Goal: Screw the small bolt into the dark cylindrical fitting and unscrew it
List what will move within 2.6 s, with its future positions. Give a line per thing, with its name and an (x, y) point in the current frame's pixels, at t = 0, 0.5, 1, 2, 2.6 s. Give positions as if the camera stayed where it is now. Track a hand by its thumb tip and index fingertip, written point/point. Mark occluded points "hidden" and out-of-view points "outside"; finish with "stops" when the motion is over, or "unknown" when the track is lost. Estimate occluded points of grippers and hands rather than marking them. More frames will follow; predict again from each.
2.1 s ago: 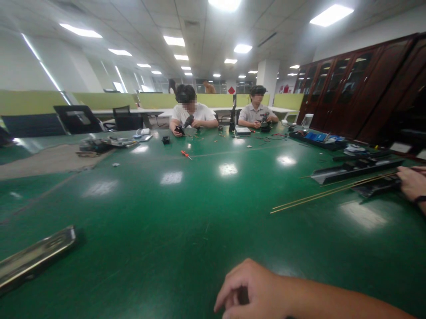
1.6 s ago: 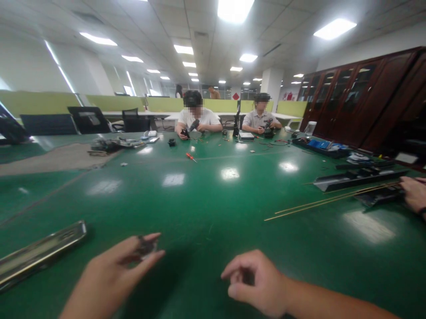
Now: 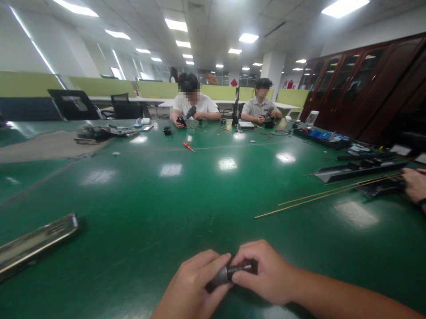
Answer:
dark cylindrical fitting: (222, 276) (219, 275) (216, 274) (210, 269) (195, 252)
left hand: (225, 279)/(235, 259) (223, 276)/(233, 257) (219, 276)/(229, 257) (212, 270)/(223, 252) (205, 256)/(202, 242)
right hand: (233, 279)/(233, 279) (233, 277)/(232, 275) (234, 276)/(233, 274) (236, 271)/(237, 270) (239, 267)/(240, 267)

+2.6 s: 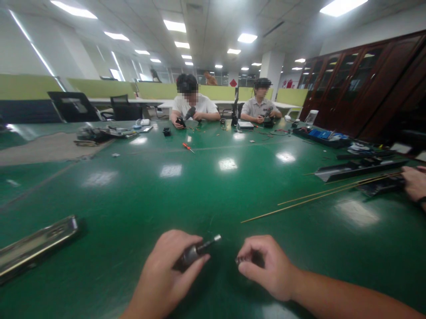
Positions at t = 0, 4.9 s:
right hand: (239, 267)/(239, 267) (238, 268)/(225, 245)

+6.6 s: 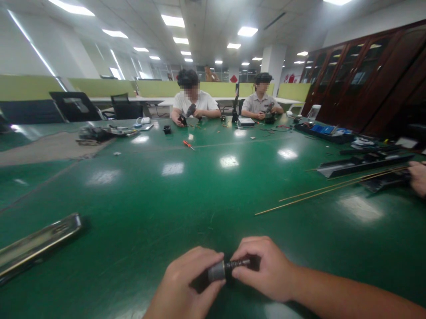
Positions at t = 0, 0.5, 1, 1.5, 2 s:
dark cylindrical fitting: (220, 270) (218, 270) (218, 268) (215, 266) (214, 264)
small metal bolt: (240, 263) (239, 262) (240, 259) (239, 257) (240, 255)
left hand: (218, 276)/(226, 261) (216, 273)/(225, 259) (216, 271)/(226, 259) (212, 269)/(222, 256) (211, 267)/(221, 254)
right hand: (233, 274)/(231, 270) (233, 271)/(232, 269) (233, 270)/(234, 266) (235, 267)/(235, 262) (236, 265)/(237, 259)

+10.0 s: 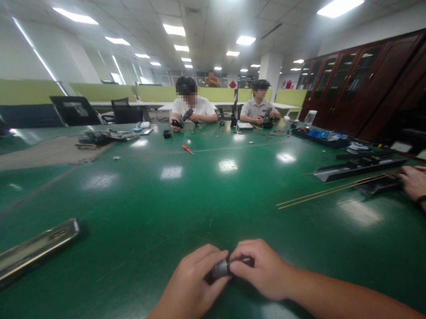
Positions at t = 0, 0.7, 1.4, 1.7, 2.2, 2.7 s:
dark cylindrical fitting: (222, 269) (219, 266) (216, 264) (214, 264) (212, 262) (211, 260)
small metal bolt: (242, 260) (239, 260) (237, 258) (236, 257) (236, 254) (236, 253)
left hand: (226, 271)/(233, 257) (221, 270)/(223, 263) (217, 267)/(220, 259) (217, 266)/(219, 259) (214, 263)/(215, 256) (212, 263)/(215, 256)
right hand: (229, 268)/(229, 272) (230, 266)/(229, 271) (231, 264)/(230, 268) (232, 262)/(231, 266) stops

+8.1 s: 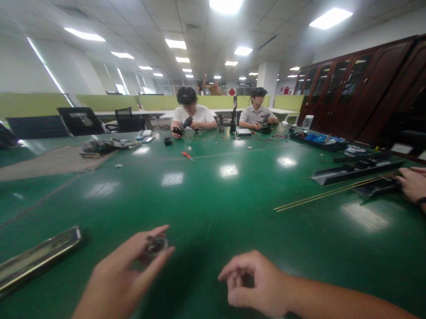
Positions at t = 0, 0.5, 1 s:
dark cylindrical fitting: (156, 245) (213, 260) (220, 270)
small metal bolt: hidden (230, 256) (236, 263)
left hand: (173, 251)/(170, 231) (212, 265)/(216, 248) (222, 274)/(227, 256)
right hand: (225, 305)/(218, 284) (233, 290)/(223, 257) (232, 282)/(225, 267)

